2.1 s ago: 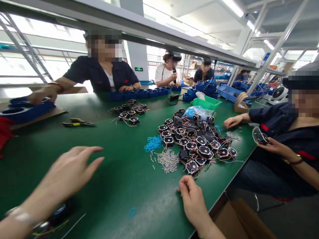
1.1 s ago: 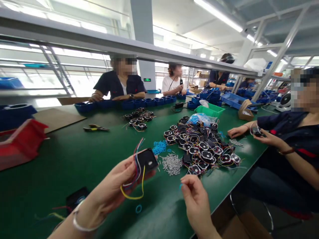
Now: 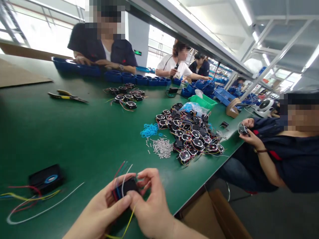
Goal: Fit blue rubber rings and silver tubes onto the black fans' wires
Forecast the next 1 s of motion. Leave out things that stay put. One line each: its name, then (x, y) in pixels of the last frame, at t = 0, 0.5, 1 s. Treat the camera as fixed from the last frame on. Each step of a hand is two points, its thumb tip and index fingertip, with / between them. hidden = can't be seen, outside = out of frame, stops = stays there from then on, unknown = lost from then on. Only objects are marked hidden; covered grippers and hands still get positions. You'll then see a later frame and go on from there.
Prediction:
black fan with colored wires: (128, 189) (99, 181) (61, 171)
black fan with colored wires: (185, 156) (185, 153) (184, 165)
right hand: (132, 197)/(139, 177) (182, 156)/(191, 146) (184, 172)/(186, 167)

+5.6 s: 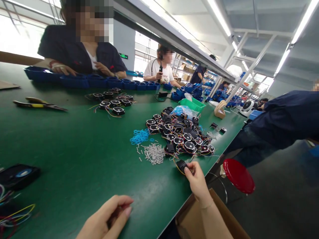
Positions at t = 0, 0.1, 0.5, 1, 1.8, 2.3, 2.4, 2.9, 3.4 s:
black fan with colored wires: (182, 166) (180, 173) (111, 207) (89, 194) (91, 202) (88, 204) (87, 204) (87, 197) hidden
blue rubber ring: hidden hidden hidden hidden (101, 194) (96, 196) (95, 196) hidden hidden
blue rubber ring: hidden hidden hidden hidden hidden (99, 207) (96, 207) (112, 199) (183, 172)
right hand: (187, 167)/(188, 167) (187, 171)/(186, 172) (133, 191)/(136, 186) (134, 143)/(135, 146) (110, 191)/(105, 196) (111, 202)/(98, 197) (108, 206)/(92, 199) (123, 197)/(114, 199) (187, 173)/(182, 172)

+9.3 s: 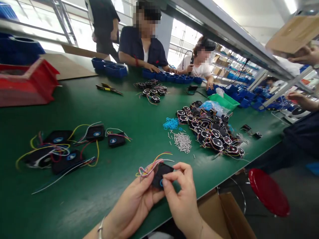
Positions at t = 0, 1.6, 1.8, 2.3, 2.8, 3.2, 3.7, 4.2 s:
black fan with colored wires: (162, 175) hidden hidden (106, 143) stops
black fan with colored wires: (217, 144) (223, 137) (224, 139) (177, 162) (145, 163) (143, 162) (144, 164) (144, 166)
blue rubber ring: (162, 183) hidden hidden (103, 146) stops
blue rubber ring: hidden hidden hidden hidden hidden (167, 126) (151, 163) (148, 162)
right hand: (168, 182)/(165, 180) (220, 143)/(219, 136) (218, 145)/(218, 140) (181, 161)/(174, 161) (170, 123)/(170, 124) (164, 125)/(165, 127) (153, 160)/(152, 163) (158, 161)/(152, 159)

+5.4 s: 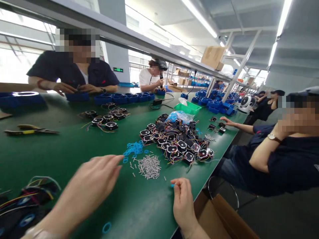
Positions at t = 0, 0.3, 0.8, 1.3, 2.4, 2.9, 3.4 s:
black fan with colored wires: (172, 151) (175, 149) (141, 194) (117, 224) (120, 225) (111, 218) hidden
blue rubber ring: (172, 185) (176, 185) (167, 197) (120, 231) (119, 234) (114, 222) hidden
blue rubber ring: hidden hidden hidden hidden outside outside (172, 185)
left hand: (126, 170)/(129, 159) (181, 147)/(180, 141) (133, 198)/(140, 189) (103, 236)/(112, 217) (109, 238)/(118, 224) (94, 230)/(99, 216) (130, 147)/(133, 142)
right hand: (179, 185)/(175, 186) (182, 185)/(177, 186) (173, 196)/(169, 198) (129, 227)/(126, 230) outside outside/(128, 230) (177, 183)/(174, 185)

